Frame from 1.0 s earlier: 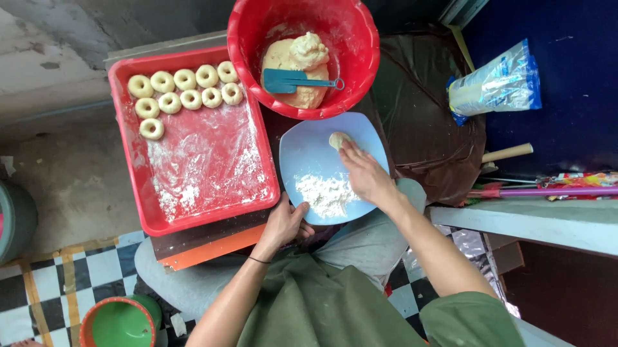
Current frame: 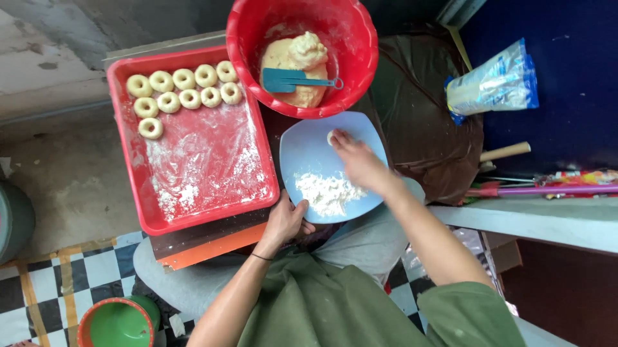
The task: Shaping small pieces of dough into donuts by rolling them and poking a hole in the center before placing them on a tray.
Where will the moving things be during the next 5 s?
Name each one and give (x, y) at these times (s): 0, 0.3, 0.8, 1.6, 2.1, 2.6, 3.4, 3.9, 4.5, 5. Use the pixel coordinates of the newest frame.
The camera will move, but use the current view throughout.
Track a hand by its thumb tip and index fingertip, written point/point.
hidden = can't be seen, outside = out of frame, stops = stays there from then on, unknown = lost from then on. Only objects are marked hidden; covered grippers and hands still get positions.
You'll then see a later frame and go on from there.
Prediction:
right hand: (350, 163)/(331, 139) (360, 159)/(344, 145) (335, 142)/(325, 137) (364, 151)/(351, 141) (341, 147)/(341, 145) (354, 144)/(343, 135) (338, 170)/(329, 142) (342, 143)/(338, 136) (344, 179)/(333, 150) (338, 153)/(342, 144)

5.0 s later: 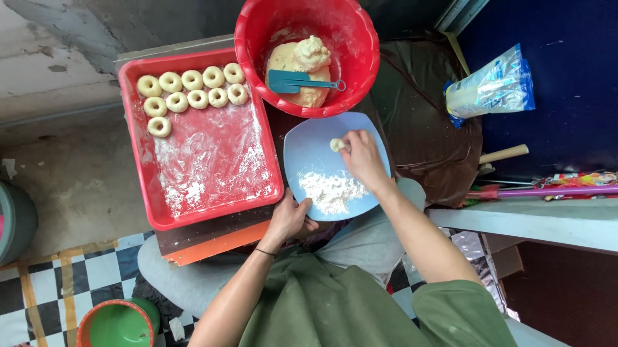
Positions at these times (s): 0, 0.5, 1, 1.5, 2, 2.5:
small dough ball: (338, 145) (345, 134) stops
right hand: (340, 152)/(344, 143) (344, 132)/(344, 130) (354, 156)/(342, 134) (323, 64)/(321, 46) (312, 53)/(309, 49) (330, 47)/(330, 44)

